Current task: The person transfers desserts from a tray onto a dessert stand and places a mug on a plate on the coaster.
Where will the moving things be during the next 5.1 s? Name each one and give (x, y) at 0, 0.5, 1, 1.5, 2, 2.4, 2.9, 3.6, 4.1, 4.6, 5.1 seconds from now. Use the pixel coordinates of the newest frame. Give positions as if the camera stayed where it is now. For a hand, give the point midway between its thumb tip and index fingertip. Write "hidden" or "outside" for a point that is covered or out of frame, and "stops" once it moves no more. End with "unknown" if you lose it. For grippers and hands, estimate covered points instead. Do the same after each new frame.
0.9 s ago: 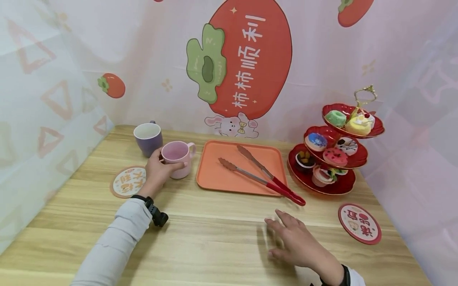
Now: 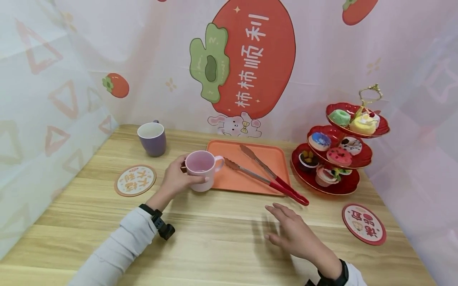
pink mug: (201, 170) (221, 183) (229, 190) (234, 199) (238, 205) (240, 207) (243, 207) (258, 209) (281, 206) (302, 212) (325, 213)
left hand: (196, 167) (217, 183) (225, 190) (230, 200) (235, 205) (237, 207) (239, 207) (226, 205) (215, 208) (204, 205) (203, 206)
right hand: (263, 222) (261, 213) (256, 202) (255, 199) (255, 206) (257, 209) (261, 211) (275, 213) (300, 215) (324, 226) (350, 231)

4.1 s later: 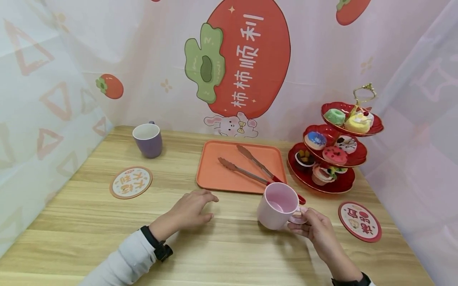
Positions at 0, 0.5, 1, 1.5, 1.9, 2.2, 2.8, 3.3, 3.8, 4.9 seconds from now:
pink mug: (278, 206) (299, 211) (322, 212) (343, 209) (359, 209) (364, 209) (370, 211) stops
left hand: (212, 209) (202, 206) (200, 207) (199, 210) (198, 213) (199, 214) (199, 215) (199, 215) (200, 215) (193, 206)
right hand: (297, 214) (321, 224) (346, 229) (363, 226) (374, 225) (382, 227) (390, 231) (389, 232) (384, 222) (305, 214)

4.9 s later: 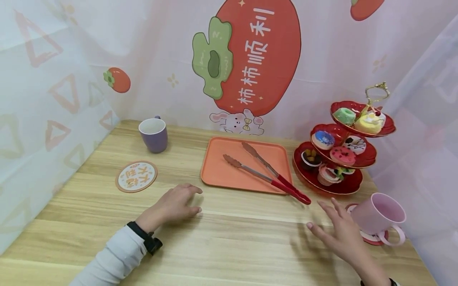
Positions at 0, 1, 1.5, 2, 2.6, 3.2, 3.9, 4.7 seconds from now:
left hand: (197, 202) (176, 187) (157, 177) (140, 175) (123, 177) (118, 178) (117, 176) unknown
right hand: (310, 215) (279, 222) (275, 225) stops

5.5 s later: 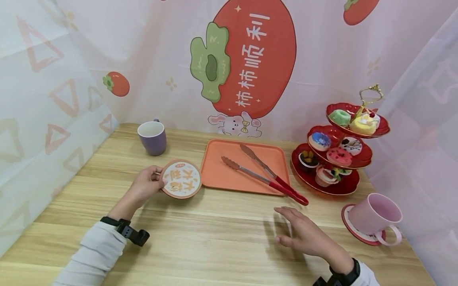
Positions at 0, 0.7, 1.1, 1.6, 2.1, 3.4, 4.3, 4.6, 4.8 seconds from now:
white coaster with orange rim and lettering: (180, 179) (209, 192) (218, 196) (233, 206) (244, 214) (252, 217) (290, 213) (303, 212) (311, 213)
left hand: (161, 178) (190, 187) (200, 190) (216, 197) (227, 204) (228, 212) (210, 209) (204, 208) (201, 209)
right hand: (272, 225) (267, 226) (266, 225) (260, 216) (258, 207) (264, 213) (302, 212) (315, 213) (324, 215)

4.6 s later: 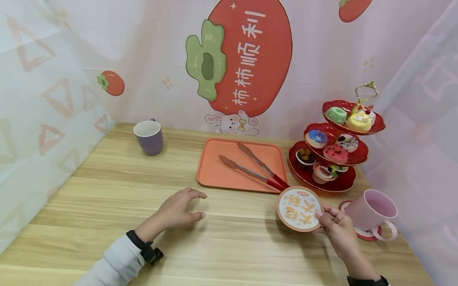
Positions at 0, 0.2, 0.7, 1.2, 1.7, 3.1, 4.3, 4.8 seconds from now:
white coaster with orange rim and lettering: (301, 209) (308, 211) (324, 216) (327, 217) (322, 217) (317, 218) stops
left hand: (202, 208) (199, 208) (191, 205) (186, 202) (183, 203) (180, 202) (167, 174) (154, 162)
right hand: (313, 210) (321, 212) (337, 219) (340, 220) (338, 223) (334, 226) (287, 231) (271, 234)

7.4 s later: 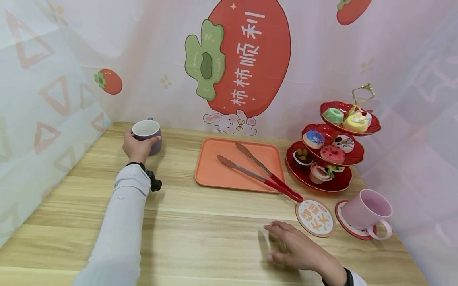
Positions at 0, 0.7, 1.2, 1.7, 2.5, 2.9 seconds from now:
purple mug: (147, 137) (151, 137) (161, 138) (183, 149) (211, 173) (222, 186)
left hand: (140, 133) (144, 133) (154, 137) (176, 148) (203, 171) (215, 185)
right hand: (262, 243) (264, 243) (263, 241) (264, 234) (262, 218) (259, 211)

